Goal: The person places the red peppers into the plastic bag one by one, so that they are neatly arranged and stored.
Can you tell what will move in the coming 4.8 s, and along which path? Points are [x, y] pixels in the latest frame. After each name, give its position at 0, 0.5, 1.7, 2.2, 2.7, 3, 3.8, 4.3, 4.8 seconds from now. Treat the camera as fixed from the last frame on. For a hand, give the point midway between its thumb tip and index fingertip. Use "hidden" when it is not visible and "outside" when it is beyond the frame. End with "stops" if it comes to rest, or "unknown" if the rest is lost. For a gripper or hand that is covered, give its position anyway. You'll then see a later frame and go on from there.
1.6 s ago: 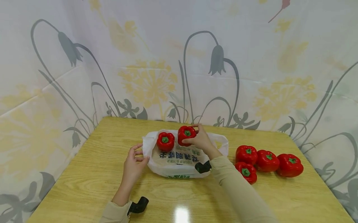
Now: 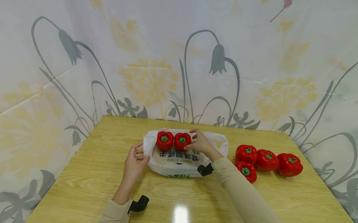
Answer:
right hand: [188, 139] [193, 140] [201, 149] [207, 151] [216, 154] [221, 156] [237, 159] [245, 162] [249, 165]

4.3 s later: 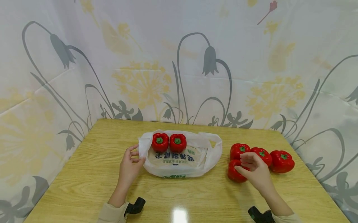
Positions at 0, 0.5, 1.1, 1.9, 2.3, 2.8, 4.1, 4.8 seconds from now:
red bell pepper: [237, 171] [237, 171] [239, 170] [239, 170] [239, 170] [240, 167] [231, 160] [223, 156]
right hand: [238, 160] [243, 163] [242, 169] [242, 169] [243, 168] [244, 166] [236, 158] [228, 154]

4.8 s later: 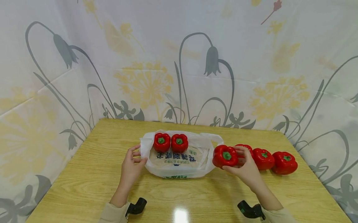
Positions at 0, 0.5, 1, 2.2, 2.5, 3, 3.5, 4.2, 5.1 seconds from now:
red bell pepper: [225, 157] [220, 154] [213, 150] [199, 138] [197, 141] [196, 144] stops
right hand: [230, 155] [224, 152] [217, 148] [203, 136] [200, 138] [200, 141] [203, 139] [207, 140] [220, 147]

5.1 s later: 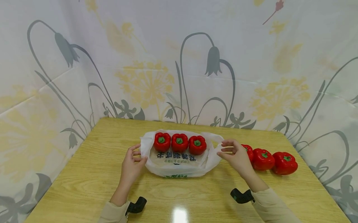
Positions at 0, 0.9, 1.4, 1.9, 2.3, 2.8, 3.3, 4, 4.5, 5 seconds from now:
right hand: [221, 147] [236, 151] [247, 153] [257, 155] [264, 156] [274, 159] [285, 161] [292, 162] [289, 162] [295, 161]

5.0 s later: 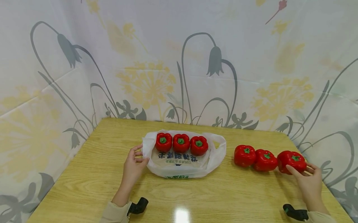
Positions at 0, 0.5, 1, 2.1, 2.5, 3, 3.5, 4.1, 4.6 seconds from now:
red bell pepper: [291, 162] [297, 159] [295, 156] [279, 152] [270, 149] [256, 147] [239, 144] [224, 143] [212, 143]
right hand: [299, 163] [305, 159] [304, 155] [287, 152] [277, 149] [262, 147] [245, 143] [231, 142] [220, 142]

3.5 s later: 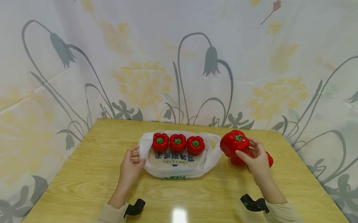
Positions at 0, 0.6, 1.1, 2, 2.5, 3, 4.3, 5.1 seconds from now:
red bell pepper: [235, 144] [220, 143] [209, 143] [191, 148] [179, 154] [167, 158] [161, 158] [161, 158]
right hand: [241, 143] [227, 142] [217, 142] [197, 147] [185, 151] [173, 157] [172, 155] [185, 156]

